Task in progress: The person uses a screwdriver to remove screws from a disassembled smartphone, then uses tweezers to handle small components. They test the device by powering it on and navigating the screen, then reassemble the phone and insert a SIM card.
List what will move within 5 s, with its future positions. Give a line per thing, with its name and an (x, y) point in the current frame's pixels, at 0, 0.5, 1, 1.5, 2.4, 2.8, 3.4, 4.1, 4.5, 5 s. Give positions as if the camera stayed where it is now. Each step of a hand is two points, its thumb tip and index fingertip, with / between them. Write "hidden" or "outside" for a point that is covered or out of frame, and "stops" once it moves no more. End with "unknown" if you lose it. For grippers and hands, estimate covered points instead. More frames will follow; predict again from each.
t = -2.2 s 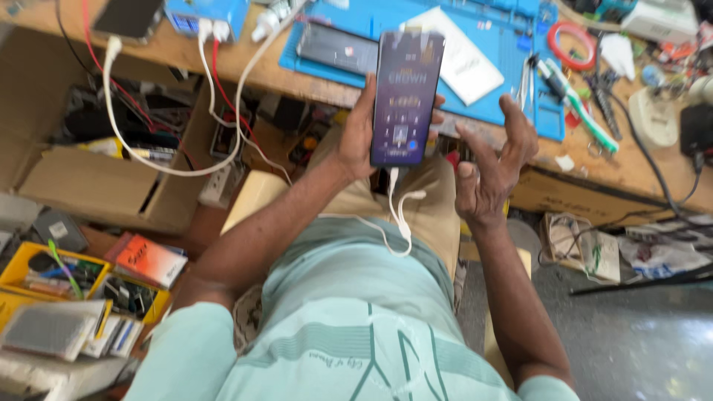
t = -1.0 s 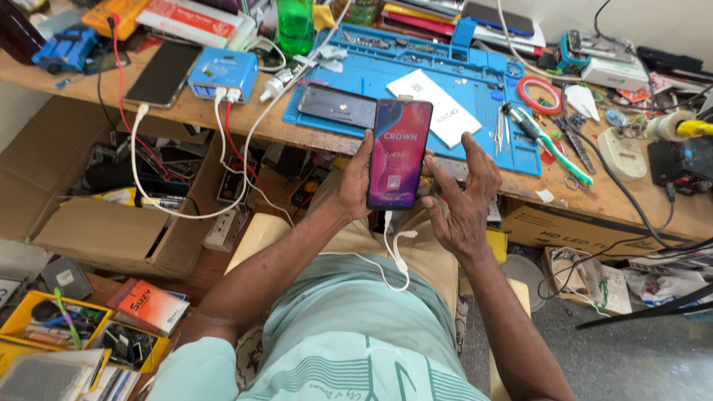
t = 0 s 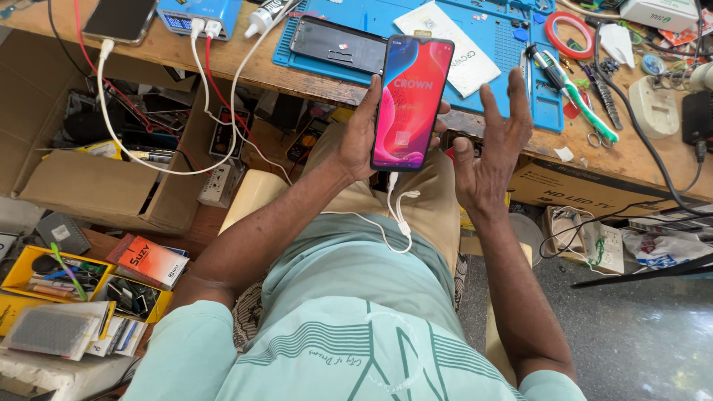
smartphone with exposed battery: (411, 104) (409, 101) (423, 106) (385, 76) (303, 48) (376, 94) (450, 16) (409, 22) (416, 40) (416, 40)
white charging cable: (359, 215) (364, 221) (368, 215) (362, 214) (322, 207) (303, 204) stops
SIM tray: hidden hidden hidden hidden hidden hidden hidden (312, 60) (291, 0) (324, 25)
small white SIM card: (342, 46) (342, 46) (342, 46) (342, 46) (342, 46) (342, 46) (342, 46) (317, 43) (305, 42) (331, 41)
left hand: (369, 77)/(432, 89) (370, 64)/(434, 72) (387, 75)/(438, 81) (338, 59)/(405, 56) (241, 30)/(332, 28) (350, 69)/(375, 57) (297, 38)/(306, 22) (309, 60)/(304, 51) (288, 9)/outside (319, 27)/(324, 11)
right hand: (458, 138)/(481, 94) (434, 148)/(454, 113) (432, 118)/(448, 70) (437, 145)/(430, 141) (374, 129)/(366, 116) (391, 134)/(391, 114) (462, 53)/(463, 29) (395, 72)/(388, 48) (312, 61)/(308, 55) (330, 54)/(328, 49)

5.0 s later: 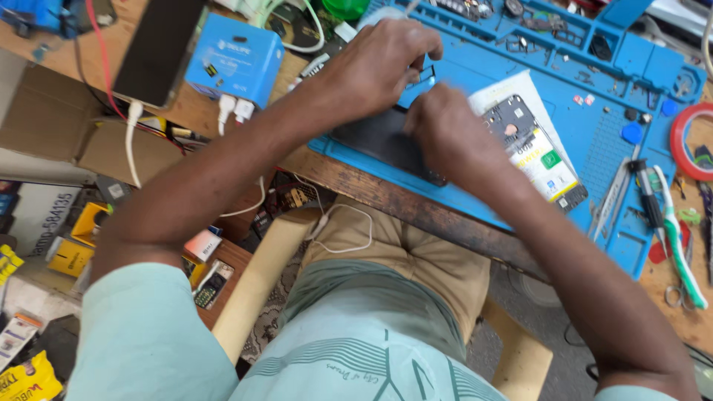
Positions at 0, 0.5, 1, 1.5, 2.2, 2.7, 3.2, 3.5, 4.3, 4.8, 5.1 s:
black phone back cover: (384, 138) (408, 146) (452, 140) (450, 155) (490, 175) (516, 159) (450, 148) (429, 154) (438, 161) (422, 134) (417, 135)
green and white toothbrush: (675, 237) (675, 237) (675, 237) (675, 237) (675, 237) (648, 209) (628, 187) (467, 220) (461, 140) (442, 217) (405, 219)
SIM tray: (421, 77) (416, 93) stops
small white SIM card: (415, 130) (448, 132) stops
left hand: (414, 71)/(427, 55) (366, 169)/(412, 117) (408, 179)/(455, 104) (429, 163)/(462, 138) (446, 157)/(457, 103) (454, 138)/(475, 97) (413, 138)/(448, 123) (413, 138)/(421, 100) (425, 147)/(430, 106) (390, 114)/(437, 92) (383, 128)/(432, 99)
right hand: (417, 119)/(417, 112) (490, 121)/(492, 114) (489, 161)/(512, 114) (504, 119)/(505, 87) (526, 157)/(536, 128) (653, 238)/(662, 229) (631, 204)/(632, 176) (470, 242)/(465, 198) (463, 185)/(463, 138) (439, 235)/(432, 194) (427, 241)/(420, 193)

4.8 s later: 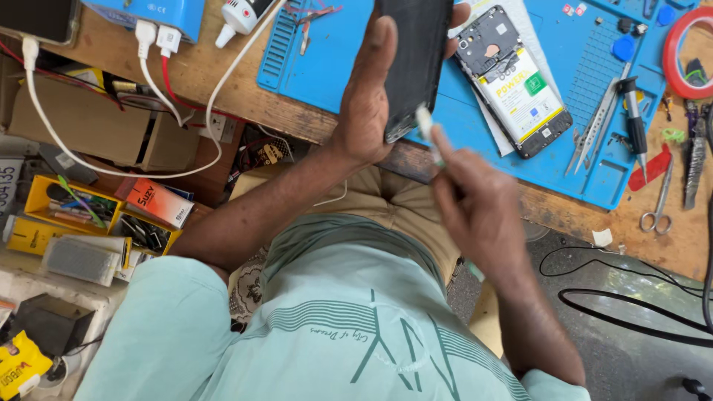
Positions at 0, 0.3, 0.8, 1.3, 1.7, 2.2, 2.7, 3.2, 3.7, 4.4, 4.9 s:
black phone back cover: (417, 56) (411, 55) (396, 58) (371, 30) (365, 42) (364, 53) (355, 23) (377, 24) (408, 78) (438, 100) (449, 128)
green and white toothbrush: (438, 156) (399, 161) (429, 125) (406, 115) (401, 131) (403, 133) (461, 148) (472, 134) (383, 142) (593, 123) (593, 123)
left hand: (377, 36)/(429, 6) (370, 52)/(425, 15) (353, 47)/(415, 11) (380, 123)/outside (395, 154)/(341, 4) (305, 44)/outside outside outside (346, 47)/(428, 18) (416, 66)/(465, 45) (425, 78)/(486, 71)
right hand: (434, 176)/(426, 131) (423, 183)/(415, 130) (422, 182)/(415, 131) (413, 174)/(413, 122) (413, 158)/(410, 93) (418, 165)/(412, 99) (453, 166)/(466, 125) (441, 169)/(450, 119) (400, 184)/(390, 124) outside outside

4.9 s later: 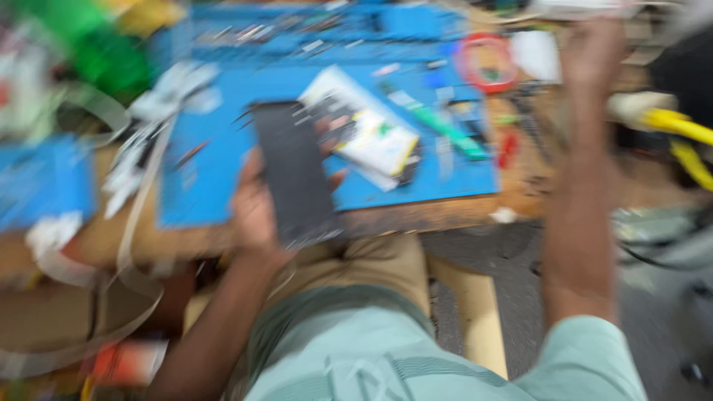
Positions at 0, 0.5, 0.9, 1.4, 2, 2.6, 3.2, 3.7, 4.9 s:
black phone back cover: (295, 173) (291, 166) (274, 156) (285, 169) (290, 176) (302, 177) (315, 175) (287, 174) (296, 177)
white cleaning cloth: (536, 53) (417, 79) (257, 147) (275, 111) (322, 81) stops
metal tweezers: (444, 150) (444, 150) (444, 150) (444, 150) (444, 150) (444, 150) (444, 150) (444, 150) (344, 144)
left hand: (248, 146)/(299, 117) (240, 149)/(292, 118) (229, 155)/(281, 122) (238, 156)/(283, 132) (253, 170)/(231, 120) (279, 176)/(244, 122) (307, 188)/(255, 126) (273, 177)/(250, 128) (287, 176)/(252, 120)
right hand: (573, 39)/(570, 31) (476, 83)/(483, 71) (225, 275)/(218, 150) (292, 131)/(286, 101) (296, 145)/(293, 129) (300, 137)/(300, 132) (312, 131)/(309, 135) (470, 109)/(466, 98) (320, 152)/(319, 136)

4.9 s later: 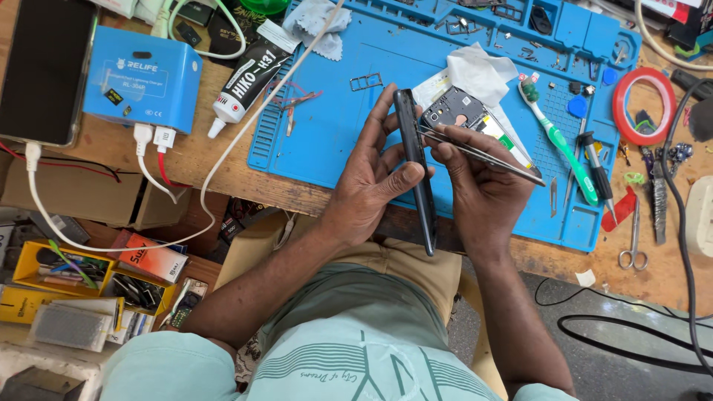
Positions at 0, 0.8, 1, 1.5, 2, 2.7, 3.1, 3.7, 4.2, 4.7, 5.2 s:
metal tweezers: (483, 156) (473, 161) (470, 161) (468, 163) (468, 165) (469, 164) (469, 161) (471, 158) (482, 163) (485, 173) (493, 172)
left hand: (416, 167)/(390, 87) (423, 177)/(396, 94) (423, 177)/(396, 94) (423, 178)/(395, 94) (425, 178)/(395, 95) (425, 179)/(394, 95) (423, 179)/(394, 96) (420, 176)/(392, 98) (408, 164)/(385, 93) (402, 155)/(381, 90) (391, 149)/(386, 91)
right hand: (446, 150)/(453, 133) (438, 147)/(439, 133) (437, 147)/(437, 132) (433, 150)/(437, 136) (436, 149)/(437, 136) (438, 149)/(440, 136) (435, 148)/(436, 134) (437, 143)/(438, 131) (445, 154)/(448, 142) (445, 159)/(448, 151) (456, 157)/(459, 146)

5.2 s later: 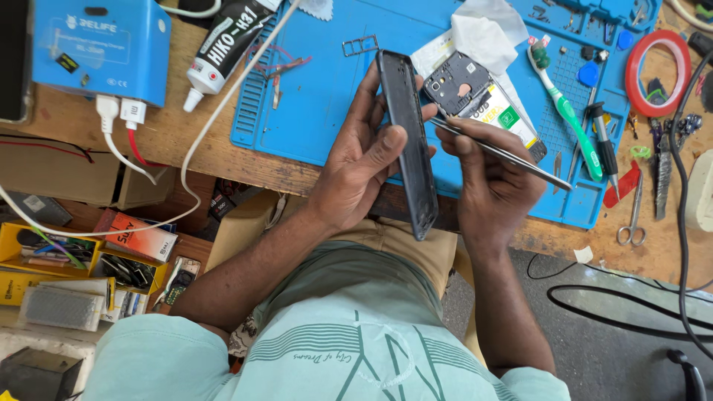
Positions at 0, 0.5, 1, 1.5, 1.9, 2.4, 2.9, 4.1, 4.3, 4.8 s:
smartphone with exposed battery: (486, 107) (486, 107) (486, 107) (486, 107) (481, 121) (442, 119) (469, 109) (415, 142) (436, 140) (510, 146)
black phone back cover: (409, 143) (391, 134) (378, 140) (371, 125) (374, 125) (375, 129) (395, 134) (392, 132) (400, 108) (501, 87)
metal tweezers: (502, 154) (485, 145) (596, 92) (588, 96) (588, 96) (588, 96) (588, 96) (588, 96) (588, 96) hidden
left hand: (391, 129)/(385, 61) (340, 89)/(416, 94) (335, 87)/(416, 98) (322, 94)/(381, 64) (322, 98)/(375, 65) (337, 103)/(394, 84) (356, 105)/(411, 83) (405, 121)/(424, 78) (415, 127)/(431, 94) (491, 83)/(509, 58)
right hand: (461, 137)/(465, 125) (438, 136)/(449, 120) (523, 82)/(548, 50) (482, 174)/(524, 116) (487, 140)/(510, 114) (474, 134)/(465, 98) (484, 122)/(496, 94) (413, 170)/(422, 114) (484, 107)/(519, 46) (536, 97)/(561, 72)

